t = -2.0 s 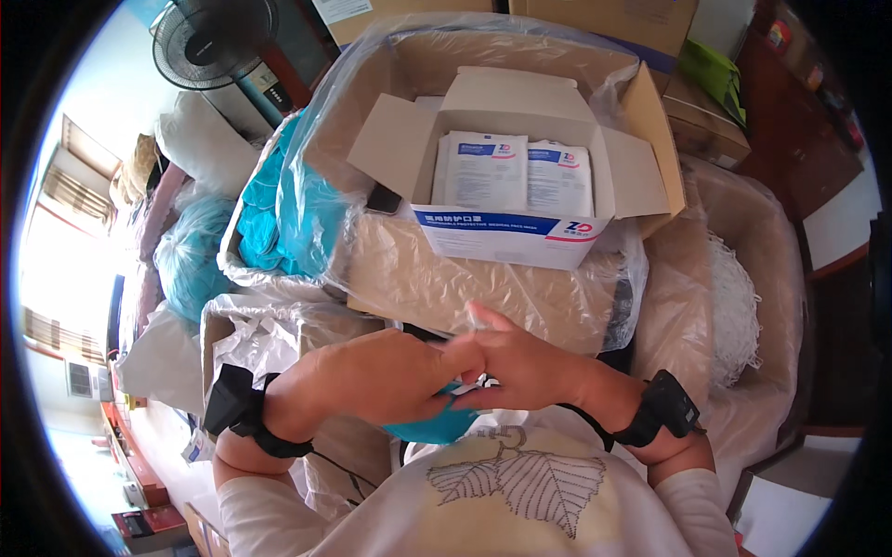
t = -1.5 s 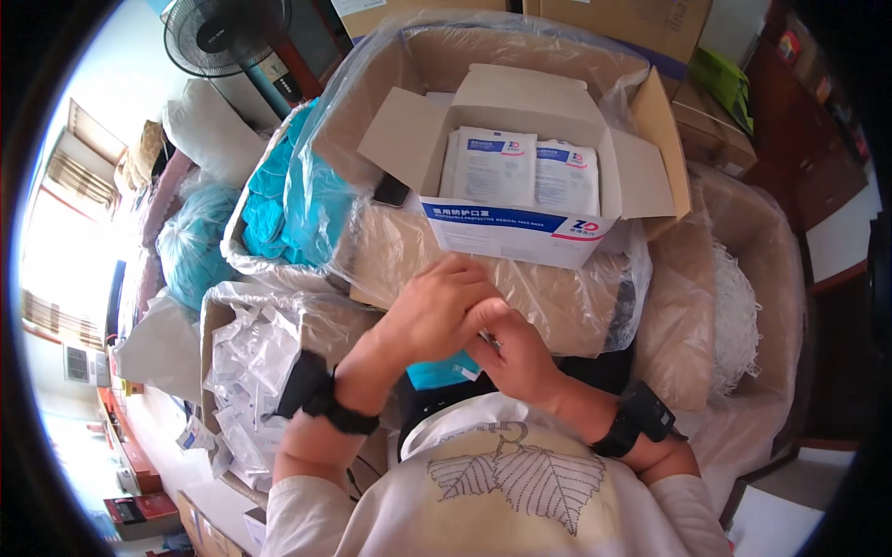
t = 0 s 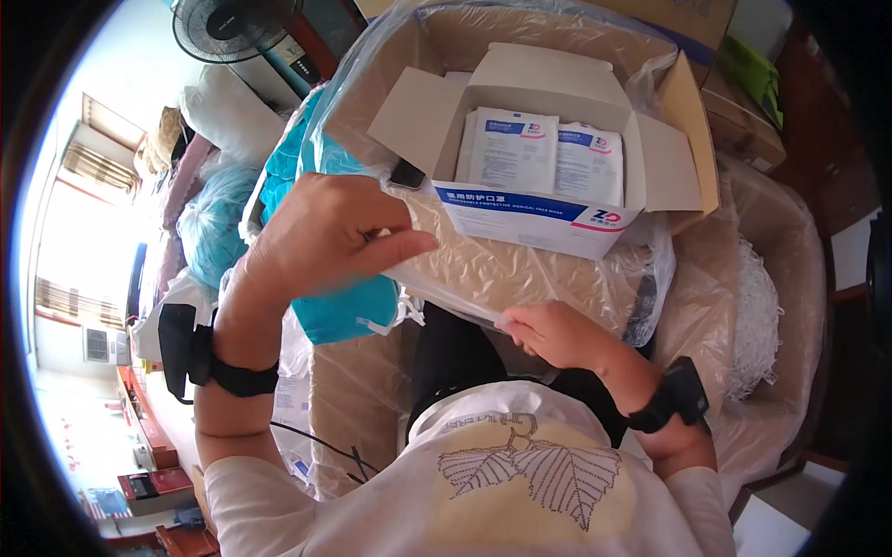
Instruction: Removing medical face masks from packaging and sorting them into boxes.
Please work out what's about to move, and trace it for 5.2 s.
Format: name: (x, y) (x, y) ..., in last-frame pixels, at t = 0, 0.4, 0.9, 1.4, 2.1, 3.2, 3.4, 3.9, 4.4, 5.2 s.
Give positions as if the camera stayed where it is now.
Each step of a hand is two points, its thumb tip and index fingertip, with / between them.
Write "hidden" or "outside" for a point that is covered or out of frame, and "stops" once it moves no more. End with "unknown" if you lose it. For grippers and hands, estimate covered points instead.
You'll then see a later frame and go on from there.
teal face mask: (344, 302) (349, 283) (448, 385) (457, 386) (412, 396) (388, 400) (388, 404) (369, 391) (433, 392) (427, 392)
white elastic mask straps: (435, 301) (436, 317) (497, 334) (506, 325) (484, 362) (472, 366) (466, 366) (414, 337) (482, 319) (476, 312)
left hand: (413, 243)/(391, 233) (421, 223)/(396, 220) (506, 361)/(523, 289) (516, 347)/(531, 290) (478, 364)/(460, 373) (455, 376)/(437, 385) (446, 372)/(432, 388) (410, 332)/(412, 352) (476, 305)/(487, 345) (468, 318)/(475, 333)
right hand: (507, 328)/(502, 335) (466, 341)/(465, 360) (501, 327)/(506, 318) (508, 320)/(515, 318) (517, 372)/(528, 381) (590, 367)/(596, 385) (608, 375)/(612, 387) (655, 367)/(654, 376) (506, 331)/(505, 327) (473, 342)/(480, 320)

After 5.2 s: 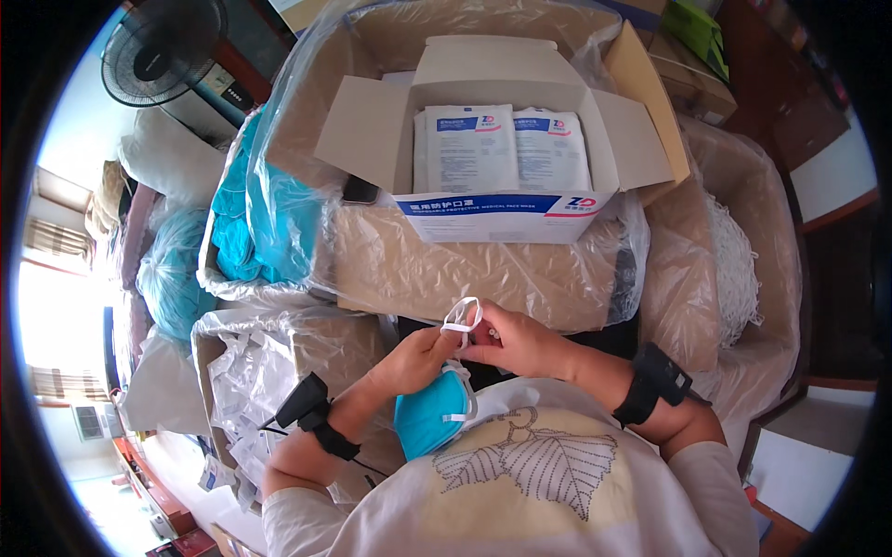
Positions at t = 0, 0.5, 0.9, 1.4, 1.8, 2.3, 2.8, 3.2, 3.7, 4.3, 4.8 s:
teal face mask: (431, 415) (430, 415) (421, 422) (425, 426) (391, 443) (422, 377) (466, 340) (489, 353) (460, 381) (302, 311) (379, 364)
white elastic mask straps: (463, 323) (459, 321) (471, 336) (483, 354) (456, 421) (407, 298) (438, 287) (512, 293) (483, 345) (512, 352) (422, 324)
left hand: (456, 332)/(465, 343) (456, 335)/(460, 348) (468, 356)/(474, 360) (480, 377)/(485, 374) (435, 411)/(452, 401) (403, 305)/(397, 275) (421, 312)/(392, 280) (480, 322)/(476, 305) (469, 336)/(460, 331) (270, 282)/(286, 280) (377, 316)/(397, 316)
right hand: (467, 356)/(469, 332) (469, 356)/(477, 337) (473, 368)/(482, 357) (492, 371)/(502, 393) (594, 418)/(599, 433) (516, 346)/(521, 349) (477, 315)/(470, 318) (492, 322)/(485, 312) (474, 353)/(469, 338) (514, 358)/(524, 359) (411, 344)/(410, 306)

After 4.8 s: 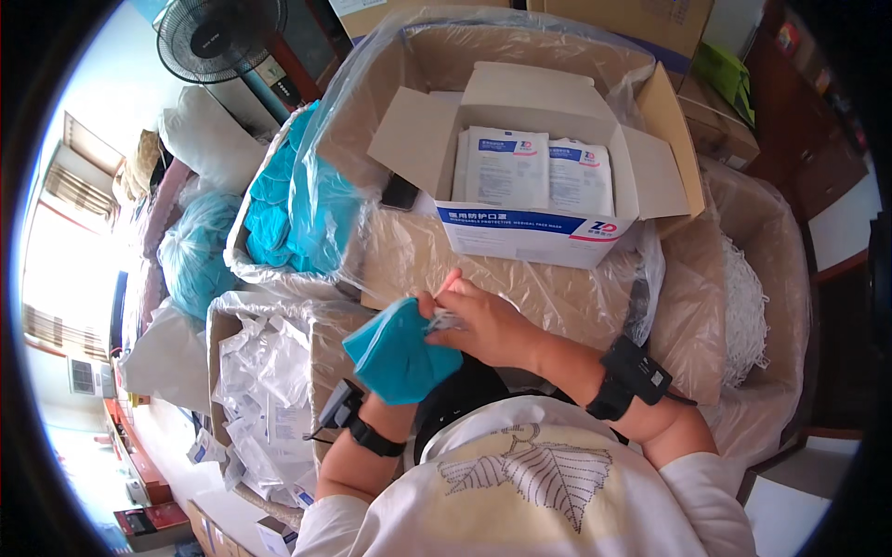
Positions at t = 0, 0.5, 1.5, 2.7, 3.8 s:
teal face mask: (400, 352) (458, 361) (366, 292) hidden hidden
white elastic mask straps: (446, 322) (472, 328) (804, 223) hidden hidden
sealed white mask packet: (506, 168) (506, 168) (506, 168) (506, 168) (497, 242)
left hand: (406, 306)/(424, 309) (465, 309)/(463, 305) (333, 285)/(362, 278) (360, 246)/(367, 236) (465, 247)/(477, 234)
right hand: (433, 338)/(437, 303) (464, 336)/(475, 318) (798, 236)/(797, 235) (541, 146)/(541, 158) (576, 277)/(552, 275)

